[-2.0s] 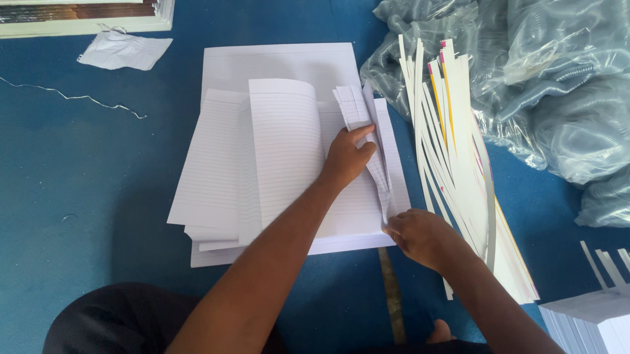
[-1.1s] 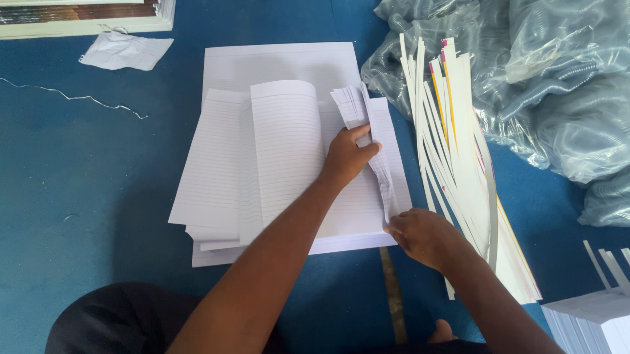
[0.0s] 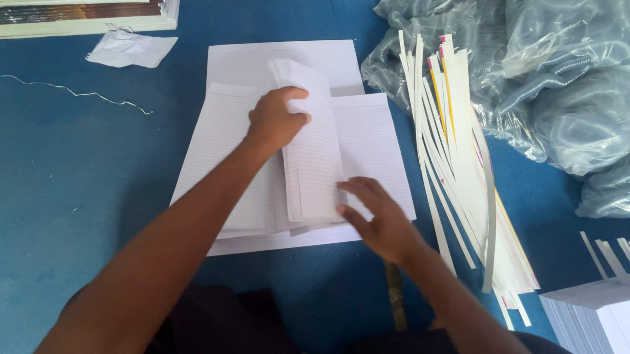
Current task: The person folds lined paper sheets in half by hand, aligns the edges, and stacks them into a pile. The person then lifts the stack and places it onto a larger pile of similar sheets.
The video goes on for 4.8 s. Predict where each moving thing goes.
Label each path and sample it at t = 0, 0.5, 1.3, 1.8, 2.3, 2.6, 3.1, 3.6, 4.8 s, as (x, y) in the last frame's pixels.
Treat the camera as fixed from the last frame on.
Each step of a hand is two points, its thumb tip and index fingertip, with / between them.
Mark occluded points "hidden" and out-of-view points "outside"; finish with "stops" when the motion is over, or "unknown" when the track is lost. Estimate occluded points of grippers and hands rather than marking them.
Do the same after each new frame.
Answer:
left hand: (309, 117)/(304, 94) (351, 127)/(361, 109) (379, 154)/(383, 148) (371, 168)/(383, 162) (377, 163)/(382, 167) (379, 158)/(383, 159) (380, 151)/(383, 151) (368, 128)/(366, 128) (375, 129)/(357, 125)
right hand: (342, 208)/(339, 187) (299, 213)/(309, 188) (365, 195)/(367, 190) (400, 212)/(416, 210) (401, 210)/(416, 197) (408, 197)/(409, 208) (405, 193)/(416, 208) (387, 219)/(392, 223) (387, 223)/(390, 224)

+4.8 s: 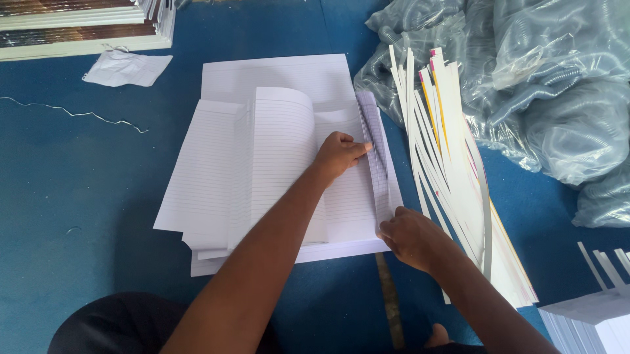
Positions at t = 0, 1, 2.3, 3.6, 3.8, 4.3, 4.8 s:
left hand: (369, 144)/(351, 140) (363, 156)/(361, 127) (359, 151)/(343, 113) (373, 152)/(359, 137) (371, 151)/(360, 137) (366, 152)/(356, 132) (373, 151)/(360, 134)

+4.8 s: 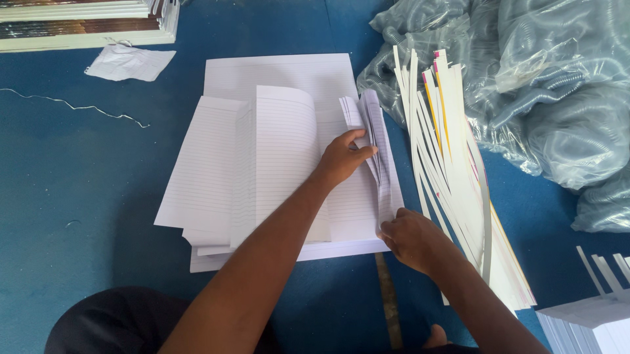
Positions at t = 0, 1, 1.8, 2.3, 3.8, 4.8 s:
left hand: (375, 150)/(363, 133) (367, 144)/(364, 153) (361, 146)/(346, 120) (379, 142)/(362, 135) (368, 144)/(361, 156) (364, 142)/(363, 135)

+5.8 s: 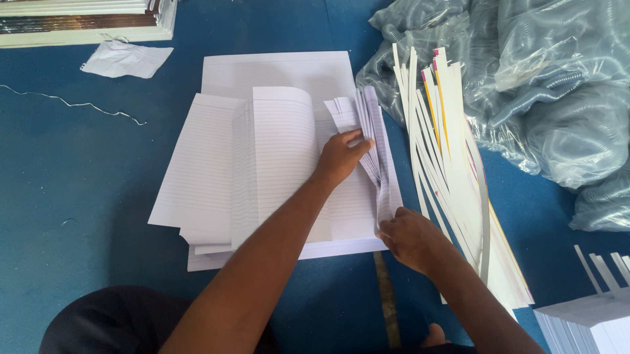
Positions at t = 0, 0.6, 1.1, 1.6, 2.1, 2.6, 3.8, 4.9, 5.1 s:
left hand: (373, 142)/(364, 133) (374, 141)/(364, 132) (378, 147)/(363, 130) (368, 150)/(356, 126) (373, 142)/(367, 134) (380, 145)/(364, 134) (378, 147)/(363, 134) (372, 146)/(368, 149) (369, 145)/(365, 153)

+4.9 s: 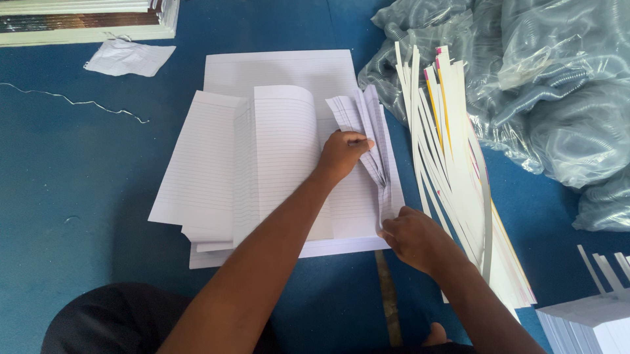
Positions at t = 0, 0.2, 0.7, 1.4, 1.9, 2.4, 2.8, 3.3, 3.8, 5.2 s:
stack of lined paper sheets: (289, 165) (289, 165) (289, 165) (286, 163) (290, 162) (290, 163) (288, 164) (297, 165) (305, 165) (316, 168)
left hand: (374, 143)/(370, 146) (371, 143)/(367, 151) (372, 139)/(363, 150) (379, 140)/(359, 109) (369, 174)/(372, 167) (430, 189)/(431, 183) (469, 193)/(478, 180) (276, 158)/(258, 121) (227, 181)/(183, 166) (245, 201)/(197, 178)
right hand: (383, 238)/(390, 239) (384, 236)/(398, 239) (381, 216)/(411, 222) (394, 200)/(401, 184) (396, 198)/(402, 184) (399, 202)/(398, 187) (404, 195)/(402, 195) (397, 194)/(402, 192) (396, 194)/(402, 192) (398, 193)/(407, 191)

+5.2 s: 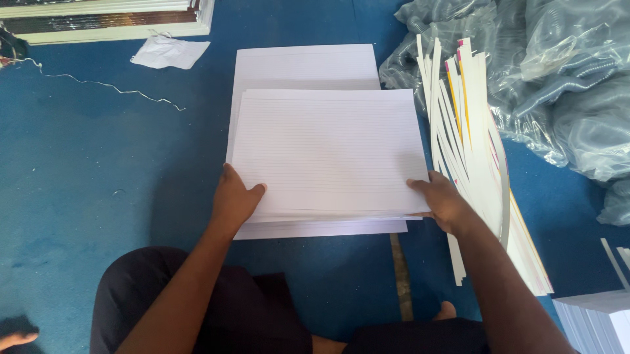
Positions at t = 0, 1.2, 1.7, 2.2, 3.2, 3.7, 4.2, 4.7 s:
stack of lined paper sheets: (330, 154) (333, 155) (332, 159) (337, 151) (334, 151) (344, 135) (357, 75) (359, 92)
left hand: (263, 185)/(220, 163) (241, 194)/(244, 189) (236, 165)/(239, 174) (253, 159)/(238, 153) (259, 132)/(250, 142) (263, 114)/(262, 106) (262, 115)/(250, 92) (259, 112)/(247, 100)
right hand: (409, 179)/(419, 179) (413, 179)/(419, 180) (417, 172)/(417, 184) (418, 142)/(422, 159) (400, 134)/(414, 138) (410, 114)/(419, 110) (436, 104)/(454, 84) (439, 112)/(456, 94)

